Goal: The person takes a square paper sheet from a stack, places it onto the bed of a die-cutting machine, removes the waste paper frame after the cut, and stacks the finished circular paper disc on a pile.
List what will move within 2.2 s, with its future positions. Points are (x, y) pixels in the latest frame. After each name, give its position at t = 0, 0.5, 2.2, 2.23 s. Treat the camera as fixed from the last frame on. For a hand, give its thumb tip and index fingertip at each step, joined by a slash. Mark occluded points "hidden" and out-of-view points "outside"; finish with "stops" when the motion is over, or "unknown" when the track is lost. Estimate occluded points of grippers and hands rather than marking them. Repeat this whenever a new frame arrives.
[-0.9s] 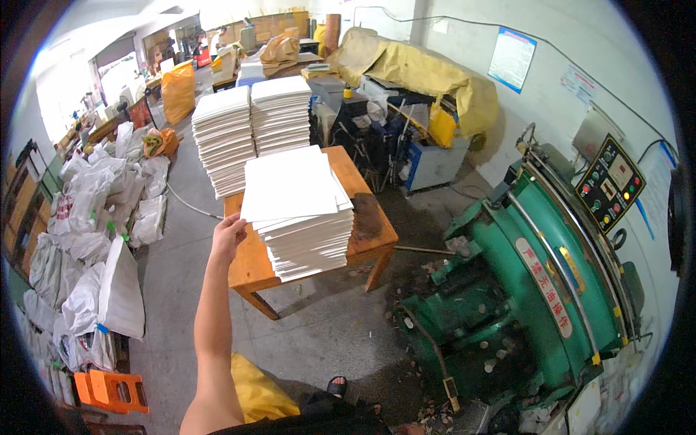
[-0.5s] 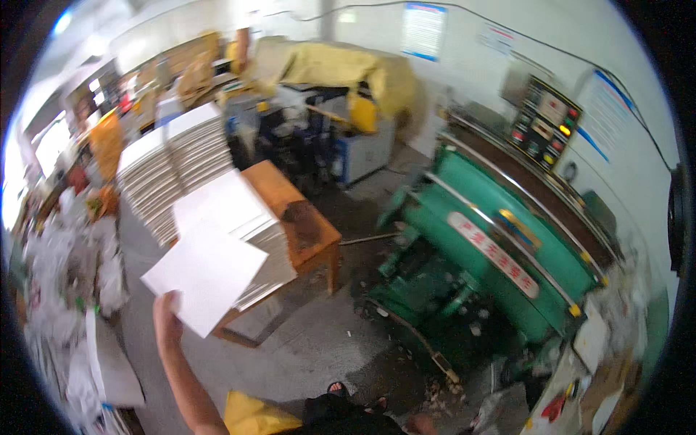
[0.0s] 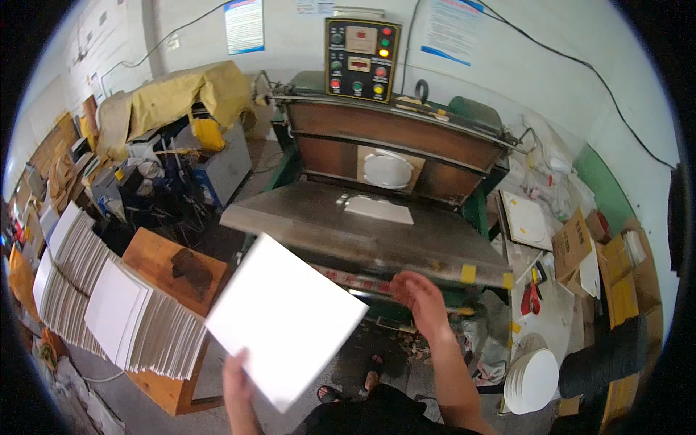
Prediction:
square white paper sheet: (285, 321) (377, 315) (405, 237) (405, 237)
round white paper disc: (380, 209) (372, 236) (506, 361) (506, 369)
white paper waste frame: (408, 220) (400, 258) (495, 413) (497, 426)
left hand: (244, 352)/(247, 339) (321, 358)/(319, 352) (466, 348)/(471, 344) (469, 353)/(475, 349)
right hand: (412, 282)/(404, 275) (399, 241)/(399, 246) (490, 414)/(489, 409) (494, 424)/(492, 419)

